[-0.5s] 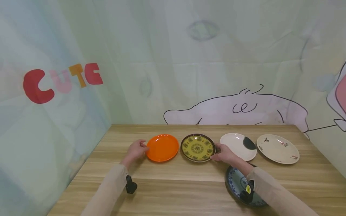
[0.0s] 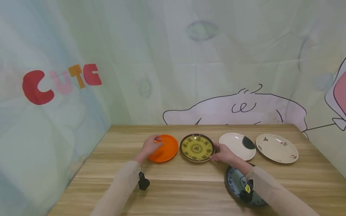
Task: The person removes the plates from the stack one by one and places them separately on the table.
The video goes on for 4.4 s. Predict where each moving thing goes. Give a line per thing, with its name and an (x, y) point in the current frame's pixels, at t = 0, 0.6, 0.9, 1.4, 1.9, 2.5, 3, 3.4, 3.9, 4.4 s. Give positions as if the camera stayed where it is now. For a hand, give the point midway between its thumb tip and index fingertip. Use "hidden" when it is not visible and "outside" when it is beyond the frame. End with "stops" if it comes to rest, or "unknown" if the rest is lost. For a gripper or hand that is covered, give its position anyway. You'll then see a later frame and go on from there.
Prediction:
yellow patterned plate with dark rim: (197, 148) (197, 148) (197, 148) (197, 148) (197, 147) (197, 146) (197, 146) (190, 142) (177, 139) (161, 138)
left hand: (157, 139) (171, 142) (173, 143) (176, 146) (177, 145) (177, 143) (176, 142) (170, 139) (158, 137) (142, 137)

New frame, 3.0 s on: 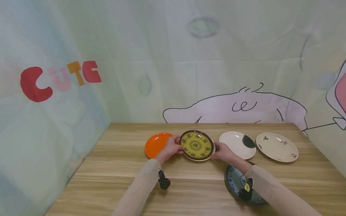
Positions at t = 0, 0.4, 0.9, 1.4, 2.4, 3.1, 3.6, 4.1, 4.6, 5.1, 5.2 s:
yellow patterned plate with dark rim: (197, 145) (190, 141) (177, 138) (161, 137) (139, 138) (127, 141) (125, 144) (127, 145) stops
left hand: (177, 141) (170, 138) (158, 135) (142, 135) (118, 140) (106, 145) (106, 148) (107, 150) stops

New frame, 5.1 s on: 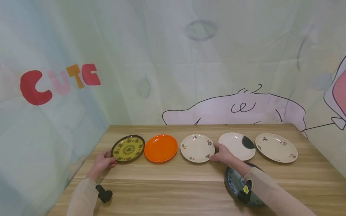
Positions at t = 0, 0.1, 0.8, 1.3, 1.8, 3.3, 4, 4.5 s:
round cream plate with small pictures: (197, 148) (197, 148) (198, 148) (199, 150) (187, 158) (165, 185) (163, 182) (161, 181)
right hand: (204, 150) (205, 150) (206, 148) (208, 148) (198, 155) (177, 176) (176, 175) (173, 174)

